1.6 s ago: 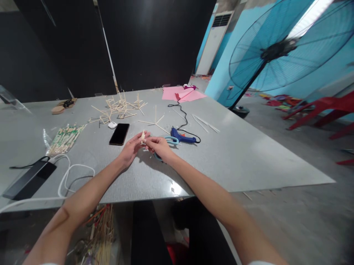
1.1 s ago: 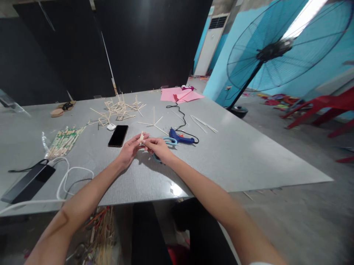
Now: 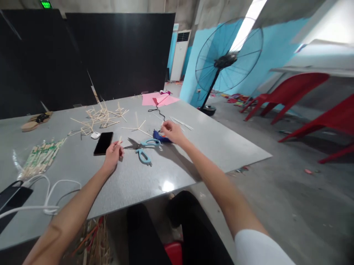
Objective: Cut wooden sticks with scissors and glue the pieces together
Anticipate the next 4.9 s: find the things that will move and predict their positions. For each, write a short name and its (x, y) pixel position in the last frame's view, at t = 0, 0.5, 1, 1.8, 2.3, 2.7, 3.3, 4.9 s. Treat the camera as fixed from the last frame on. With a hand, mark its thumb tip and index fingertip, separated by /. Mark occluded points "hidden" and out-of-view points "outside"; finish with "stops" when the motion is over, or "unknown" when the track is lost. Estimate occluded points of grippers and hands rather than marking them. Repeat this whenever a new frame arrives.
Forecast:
light blue scissors: (140, 148) (140, 148) (140, 148) (139, 150) (138, 141) (136, 141) (136, 143) (132, 151)
small bunch of short wooden sticks: (119, 141) (118, 141) (116, 141) (116, 142) (108, 140) (122, 143) (124, 142) hidden
single wooden stick: (163, 125) (183, 122) (182, 126) stops
left hand: (121, 142)/(122, 143) (120, 141)/(120, 144) (120, 143)/(120, 143) (119, 142)/(118, 144) (112, 141)/(113, 143) (124, 144)/(125, 148) (126, 144)/(128, 148) unknown
right hand: (162, 127)/(162, 128) (185, 119)/(186, 121) (163, 128)/(164, 126) (145, 148)/(144, 145) (144, 140)/(144, 137) (140, 142)/(141, 139) (131, 150)/(140, 148) (127, 152)/(134, 164)

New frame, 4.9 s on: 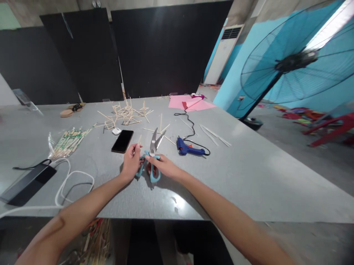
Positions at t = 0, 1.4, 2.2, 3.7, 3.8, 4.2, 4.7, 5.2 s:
light blue scissors: (151, 156) (150, 160) (148, 163) (158, 160) (159, 159) (161, 159) stops
small bunch of short wooden sticks: hidden (137, 142) (140, 148) (139, 153) (138, 153) (138, 156) (138, 159) (136, 157)
right hand: (145, 156)/(150, 170) (140, 170)/(142, 171) (140, 174)/(144, 176) (166, 162)/(169, 165) (166, 163)/(170, 166) (169, 160)/(173, 165) stops

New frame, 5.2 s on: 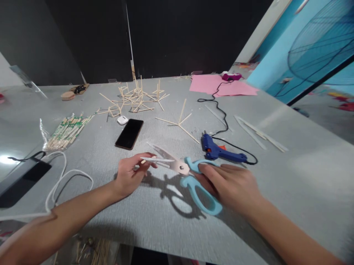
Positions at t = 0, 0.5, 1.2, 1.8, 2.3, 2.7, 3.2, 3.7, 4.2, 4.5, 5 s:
light blue scissors: (184, 169) (183, 171) (181, 170) (182, 169) (188, 158) (185, 163) (185, 168) (185, 167) (202, 149) (188, 166) (189, 166)
small bunch of short wooden sticks: (143, 162) (145, 163) (148, 165) (155, 164) (162, 176) (155, 160) (154, 164) (155, 164) (157, 164) (156, 163) (157, 166)
left hand: (149, 161)/(156, 160) (148, 163)/(153, 172) (151, 162)/(155, 167) (153, 163)/(161, 163) (159, 173)/(168, 173) (154, 162)/(159, 162) (152, 161)/(157, 165) (150, 159)/(158, 161) (156, 167)/(163, 165) (153, 162)/(158, 169) (152, 163)/(159, 167)
right hand: (196, 172)/(202, 177) (197, 172)/(201, 178) (195, 173)/(201, 178) (196, 170)/(202, 175) (203, 162)/(208, 165) (197, 166)/(203, 169) (197, 170)/(204, 172) (198, 168)/(207, 173) (208, 158)/(216, 159) (200, 169)/(208, 171) (199, 169)/(206, 172)

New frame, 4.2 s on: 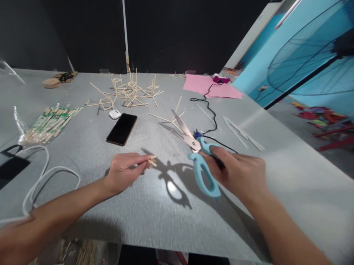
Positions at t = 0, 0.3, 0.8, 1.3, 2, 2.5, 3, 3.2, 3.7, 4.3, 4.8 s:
light blue scissors: (195, 146) (181, 163) (182, 163) (184, 152) (179, 164) (181, 162) (182, 161) (180, 163) (180, 162) (187, 153) (188, 145)
left hand: (150, 164)/(158, 162) (147, 159)/(152, 166) (146, 160)/(153, 164) (149, 160)/(155, 157) (146, 158)/(151, 162) (147, 158)/(149, 164) (148, 158)/(153, 163) (148, 158)/(151, 164) (150, 161)/(156, 165) (151, 161)/(155, 159) (150, 160)/(156, 163)
right hand: (200, 155)/(207, 156) (193, 166)/(200, 168) (192, 166)/(198, 168) (194, 158)/(200, 157) (190, 167)/(196, 169) (195, 163)/(202, 168) (195, 162)/(203, 167) (195, 162)/(203, 167) (195, 160)/(202, 165) (191, 161)/(193, 164) (197, 153)/(185, 165)

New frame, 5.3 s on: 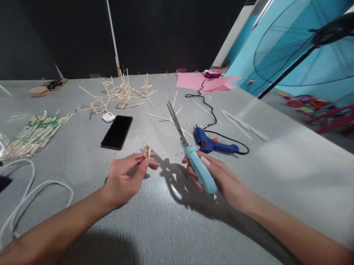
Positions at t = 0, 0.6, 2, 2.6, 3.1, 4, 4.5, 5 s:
light blue scissors: (187, 147) (185, 152) (183, 163) (182, 160) (183, 156) (188, 162) (193, 165) (192, 161)
small bunch of short wooden sticks: (147, 153) (151, 160) (142, 165) (141, 159) (144, 152) (144, 166) (149, 169) (147, 151)
left hand: (148, 160)/(157, 167) (146, 162)/(157, 162) (141, 164)/(153, 167) (141, 160)/(148, 169) (142, 157)/(145, 172) (144, 169)/(154, 168) (146, 173)/(156, 172) (149, 157)/(150, 171)
right hand: (197, 160)/(184, 166) (193, 168)/(195, 164) (196, 170)/(199, 171) (196, 170)/(198, 170) (200, 163)/(200, 164) (202, 166)/(203, 164) (207, 167)/(207, 164) (206, 164)/(206, 161)

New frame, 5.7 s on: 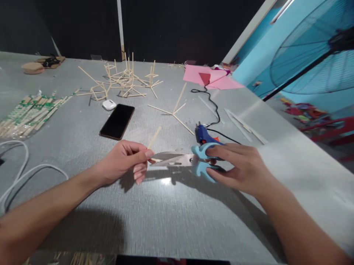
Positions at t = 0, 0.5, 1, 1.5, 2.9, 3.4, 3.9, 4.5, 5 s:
light blue scissors: (192, 160) (192, 163) (191, 166) (194, 160) (189, 165) (188, 166) (189, 164) (189, 166) (188, 167)
small bunch of short wooden sticks: (153, 144) (152, 149) (153, 151) (151, 148) (151, 150) (150, 147) (149, 148) stops
left hand: (155, 152)/(143, 167) (156, 158)/(141, 171) (156, 160)/(142, 173) (150, 156)/(140, 171) (151, 160)/(144, 174) stops
right hand: (205, 163)/(206, 162) (204, 166)/(204, 165) (203, 168)/(199, 167) (208, 163)/(207, 167) (204, 168)/(201, 170) (200, 171)/(201, 165) (204, 166)/(201, 164) (204, 168)/(201, 166) (202, 169)/(200, 167)

